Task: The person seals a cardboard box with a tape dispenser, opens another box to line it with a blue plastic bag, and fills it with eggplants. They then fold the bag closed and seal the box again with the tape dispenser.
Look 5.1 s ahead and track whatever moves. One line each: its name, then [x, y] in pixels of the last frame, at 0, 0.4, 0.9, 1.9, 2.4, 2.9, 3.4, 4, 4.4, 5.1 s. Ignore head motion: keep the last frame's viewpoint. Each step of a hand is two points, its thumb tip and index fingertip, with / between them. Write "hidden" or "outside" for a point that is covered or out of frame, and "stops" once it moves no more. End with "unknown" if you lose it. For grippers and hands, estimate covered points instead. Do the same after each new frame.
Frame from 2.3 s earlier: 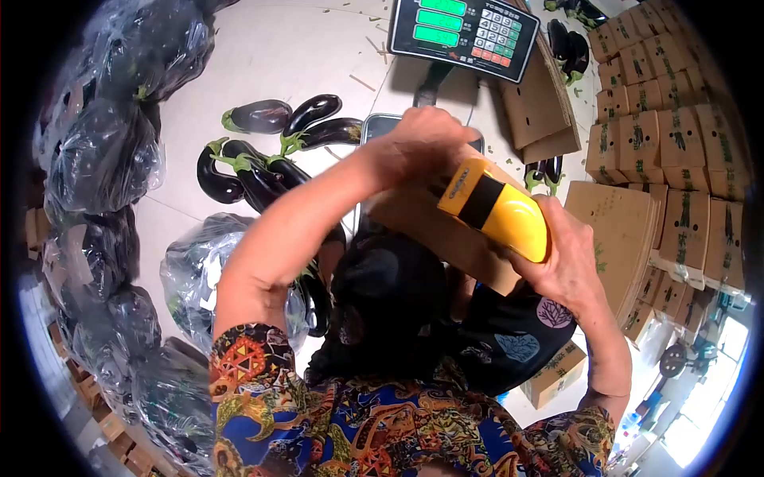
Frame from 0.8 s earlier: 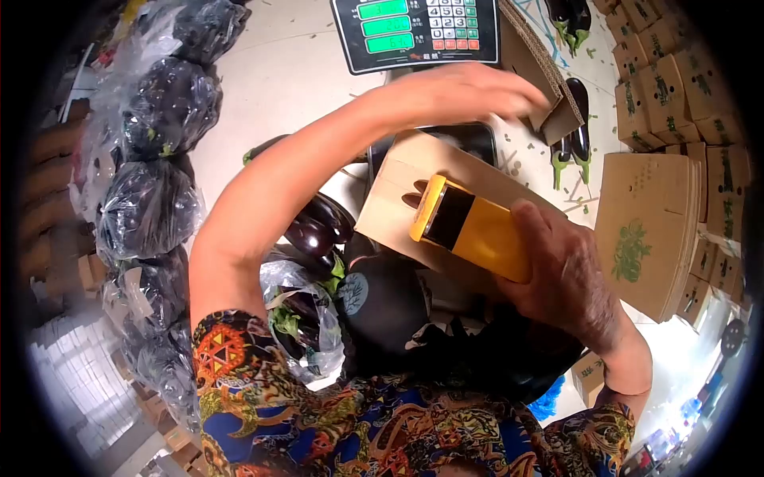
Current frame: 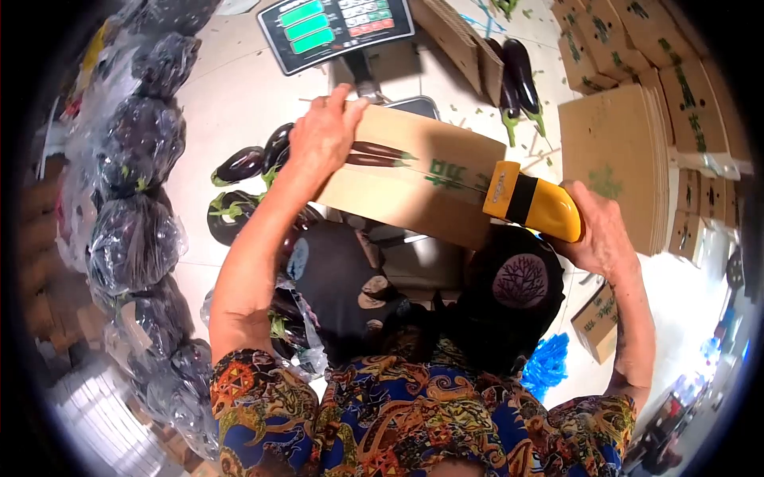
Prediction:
yellow tape dispenser: [534, 203] [523, 216] [517, 222] [548, 180] stops
cardboard box with green print: [406, 173] [409, 178] [405, 176] [393, 158] [375, 186] [399, 183] [388, 203] [392, 204] [390, 198] [390, 198]
blue plastic bag: hidden hidden hidden hidden hidden hidden hidden hidden [597, 393] [531, 322]
left hand: [360, 103]/[343, 89] [362, 102]/[347, 89] [360, 101]/[345, 88] [312, 90]/[304, 91] [245, 135]/[262, 132] [361, 152]/[338, 127] [330, 188]/[342, 180] [337, 170]/[360, 169] [279, 170]/[284, 168] [283, 145]/[289, 134]
right hand: [552, 234]/[562, 198] [541, 243]/[550, 211] [530, 243]/[540, 218] [461, 171]/[467, 170] [479, 161]/[458, 135] [392, 279]/[386, 261] [429, 172]/[429, 173] [445, 178]/[450, 172] [653, 330]/[639, 314] [552, 317]/[549, 324]

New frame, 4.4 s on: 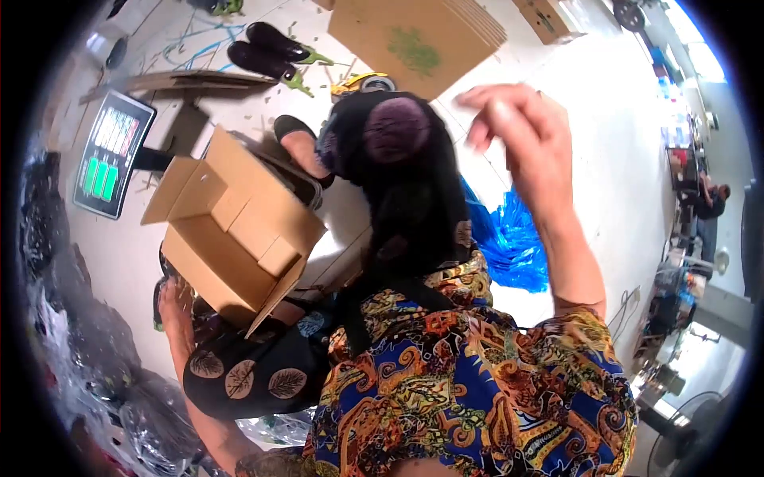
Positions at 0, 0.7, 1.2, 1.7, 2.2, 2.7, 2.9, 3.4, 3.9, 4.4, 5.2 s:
blue plastic bag: [507, 233] [465, 207] [466, 178] [345, 193] [136, 357] [157, 243] [152, 259] [199, 260] [223, 260] [221, 249] [208, 256]
left hand: [167, 281]/[172, 277] [130, 273]/[135, 261] [358, 258]/[364, 217] [266, 273]/[274, 257] [200, 237]/[201, 213] [113, 239]/[115, 209] [141, 240]/[144, 212] [167, 263]/[158, 238] [203, 237]/[210, 233] [207, 239]/[213, 233] [175, 277]/[174, 260]
right hand: [495, 102]/[466, 106] [477, 186]/[482, 193] [490, 138]/[460, 118] outside [115, 150]/[90, 127] [228, 283]/[220, 275] [228, 260]/[215, 233] [197, 221]/[192, 199] [227, 241]/[230, 243] [227, 264]/[225, 247] [249, 188]/[240, 190]

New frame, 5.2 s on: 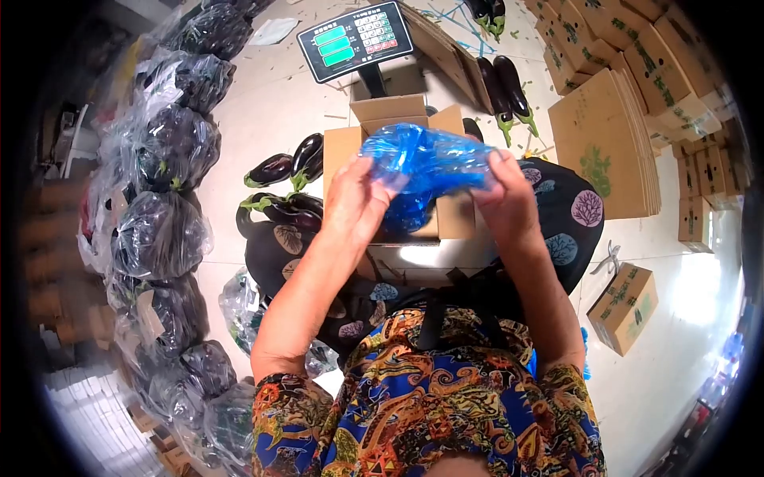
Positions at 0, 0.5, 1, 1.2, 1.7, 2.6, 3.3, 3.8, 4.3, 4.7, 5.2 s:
blue plastic bag: [420, 167] [402, 173] [399, 136] [403, 130] [407, 151] [405, 153] [396, 190] [400, 172] stops
plump eggplant with curved stem: hidden hidden hidden hidden hidden hidden hidden [292, 317] [300, 321] [231, 332] [213, 229]
left hand: [366, 154]/[379, 144] [253, 149]/[259, 152] [278, 114]/[284, 120] [292, 103]/[297, 111] [298, 145]/[290, 136] [366, 172]/[363, 164] [359, 309]/[370, 295] [284, 332]/[276, 321] [297, 321]/[286, 316] [199, 341]/[206, 310] [167, 221]/[190, 190]
right hand: [492, 160]/[481, 155] [580, 122]/[578, 127] [551, 85]/[552, 96] [533, 84]/[535, 95] [521, 132]/[523, 129] [467, 182]/[466, 174] [472, 282]/[459, 273] [378, 278]/[359, 270] [364, 264]/[348, 258] [359, 262]/[342, 258] [232, 290]/[215, 216]

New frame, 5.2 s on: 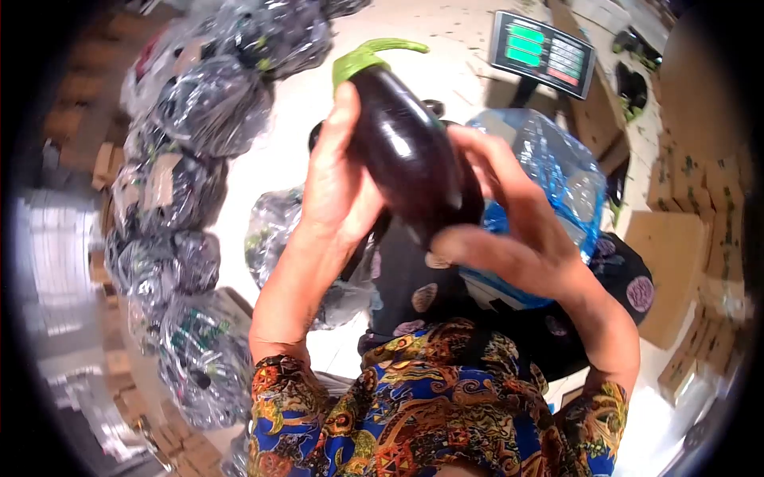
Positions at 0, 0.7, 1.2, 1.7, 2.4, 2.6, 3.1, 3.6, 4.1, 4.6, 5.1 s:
blue plastic bag: [537, 191] [537, 191] [537, 191] [537, 191] [525, 189] [527, 190] [522, 193] [518, 205] stops
plump eggplant with curved stem: [408, 149] [535, 207] hidden hidden hidden hidden hidden [513, 189] stops
long purple eggplant: [360, 235] [360, 235] [360, 235] [360, 235] [364, 224] [365, 230] [277, 250] [327, 179] [533, 187] [530, 207] [527, 208]
left hand: [322, 92]/[385, 80] [454, 168]/[439, 146] [442, 201]/[451, 195] [337, 249]/[328, 245] [365, 235]/[357, 228] [379, 246]/[358, 235] [258, 242]/[292, 236] [294, 173]/[341, 160] [547, 188]/[533, 175] [531, 242]/[515, 213] [523, 248]/[521, 227]
right hand: [435, 252]/[437, 140] [526, 196]/[543, 196] [498, 203]/[503, 203] [513, 206]/[515, 196] [494, 201]/[503, 204] [492, 206]/[501, 210] [495, 208]/[502, 209] [544, 180]/[547, 170] [570, 207]/[578, 173] [570, 226]/[566, 200] [569, 224]/[566, 204]

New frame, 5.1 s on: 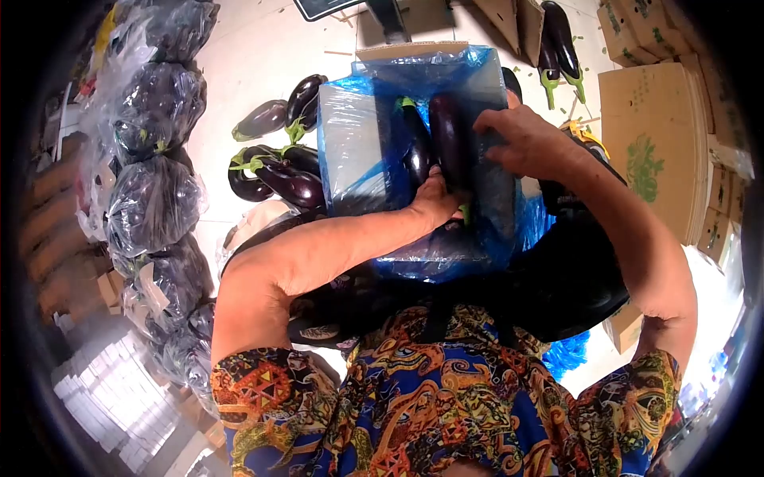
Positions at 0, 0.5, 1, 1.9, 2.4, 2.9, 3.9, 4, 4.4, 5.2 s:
cardboard box with green print: [420, 157] [420, 157] [420, 157] [420, 157] [404, 160] [267, 213] [415, 150] [386, 143] stops
blue plastic bag: [424, 161] [424, 161] [424, 161] [424, 161] [407, 161] [242, 229] [383, 164] [345, 166] stops
long purple eggplant: [450, 143] [444, 138] [445, 140] [439, 133] [225, 142] [221, 184] [244, 194] stops
open clear plastic bag of eggplants: [274, 286] [274, 286] [274, 286] [274, 286] [274, 286] [274, 286] [280, 281] [292, 279] stops
left hand: [465, 193]/[455, 167] [448, 201]/[422, 158] [447, 209]/[426, 163] [434, 170]/[417, 146] [200, 218]/[210, 188] [226, 213]/[226, 204] [270, 251]/[270, 244] [275, 265]/[274, 259] [239, 302]/[220, 303] [274, 279]/[249, 285]
right hand: [494, 157]/[480, 131] [494, 147]/[478, 135] [491, 141]/[478, 133] [498, 145]/[487, 138] [499, 138]/[486, 133] [465, 100]/[431, 60] [585, 47]/[579, 45] [610, 45]/[602, 43] [323, 136]/[326, 130] [339, 203]/[335, 200]

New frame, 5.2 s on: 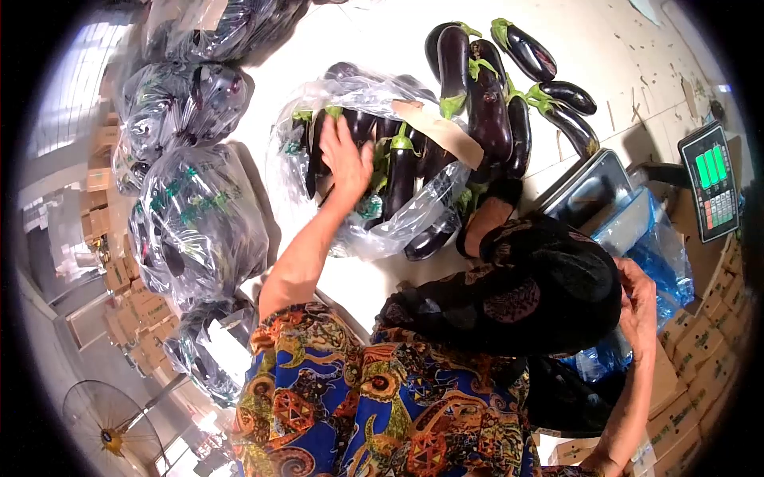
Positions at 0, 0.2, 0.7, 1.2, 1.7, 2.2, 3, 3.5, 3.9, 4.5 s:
cardboard box with green print: [633, 268] [633, 268] [633, 268] [628, 275] [617, 286] stops
blue plastic bag: [642, 268] [642, 268] [642, 268] [632, 280] [604, 278] [604, 278] [619, 293] [629, 299] stops
plump eggplant with curved stem: [612, 266] [612, 266] [612, 266] [612, 266] [612, 266] [612, 266] [612, 266] [585, 258] [560, 265] hidden
thick purple eggplant with long stem: [434, 161] [434, 161] [437, 170] [375, 182] [635, 180] [640, 289] [646, 278] [646, 240] [647, 246] [634, 273]
left hand: [372, 149]/[343, 123] [433, 210]/[420, 180] [438, 195]/[428, 156] [347, 187]/[371, 177] [652, 189]/[628, 186] [646, 310]/[638, 260] [649, 304]/[642, 250] [635, 249]/[643, 215] [638, 254]/[645, 219] [635, 283]/[628, 260]
right hand: [613, 278]/[610, 269] [601, 277]/[599, 267] [595, 278]/[591, 259] [610, 299]/[615, 287] [637, 313]/[644, 299] [650, 326]/[660, 318] [623, 316]/[622, 314] [609, 238]/[609, 254] [582, 233]/[588, 218] [642, 336]/[658, 322]

